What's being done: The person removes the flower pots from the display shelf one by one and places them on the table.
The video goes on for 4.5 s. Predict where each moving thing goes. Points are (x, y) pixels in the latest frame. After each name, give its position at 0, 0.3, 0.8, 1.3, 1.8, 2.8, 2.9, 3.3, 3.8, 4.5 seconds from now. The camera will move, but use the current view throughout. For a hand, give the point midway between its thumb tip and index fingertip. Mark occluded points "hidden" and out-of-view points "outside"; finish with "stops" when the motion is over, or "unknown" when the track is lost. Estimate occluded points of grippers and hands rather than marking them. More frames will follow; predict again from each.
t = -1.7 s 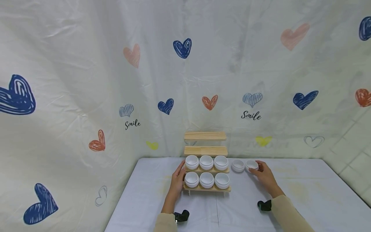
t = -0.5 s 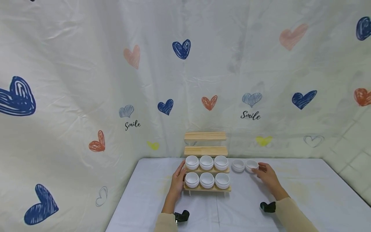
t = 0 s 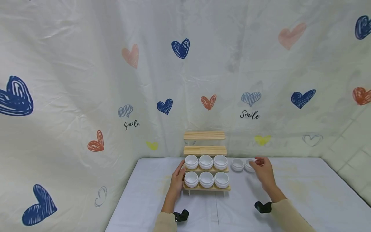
right hand: (258, 160) (247, 158) (238, 157) (232, 158) (227, 160) stops

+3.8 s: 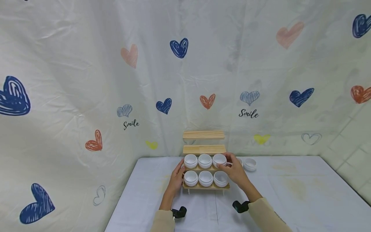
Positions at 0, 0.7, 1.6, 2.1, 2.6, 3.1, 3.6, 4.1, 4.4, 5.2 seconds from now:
small white ceramic flower pot: (219, 160) (220, 160) (221, 161) (224, 161) (229, 163) (233, 165) (236, 168) (239, 170) (240, 172) (241, 173)
right hand: (225, 160) (224, 160) (227, 160) (230, 161) (233, 162) (238, 164) (242, 167) (244, 170) (246, 172) (246, 173)

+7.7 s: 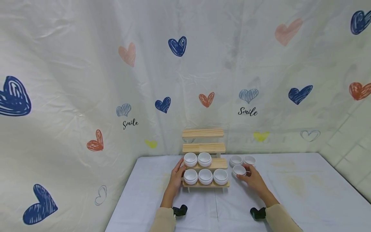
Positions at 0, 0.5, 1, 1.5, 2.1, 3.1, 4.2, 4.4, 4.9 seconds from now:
right hand: (245, 171) (245, 171) (249, 172) (252, 165) (229, 159) (213, 158) (210, 159) (211, 159) (213, 159)

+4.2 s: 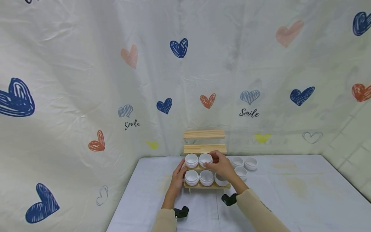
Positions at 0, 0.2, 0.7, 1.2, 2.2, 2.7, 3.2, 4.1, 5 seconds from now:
small white ceramic flower pot: (206, 160) (206, 160) (209, 160) (209, 161) (213, 160) (214, 159) (214, 159) (215, 160) (219, 162)
right hand: (211, 160) (212, 160) (214, 160) (215, 160) (218, 159) (219, 159) (220, 159) (221, 159) (224, 162)

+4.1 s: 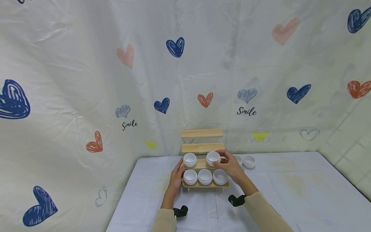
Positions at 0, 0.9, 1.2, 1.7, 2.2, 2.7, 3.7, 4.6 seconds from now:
small white ceramic flower pot: (213, 159) (217, 161) (217, 162) (221, 163) (228, 162) (236, 162) (247, 162) (256, 165)
right hand: (219, 158) (222, 161) (223, 163) (226, 163) (233, 163) (241, 162) (253, 162) (262, 165)

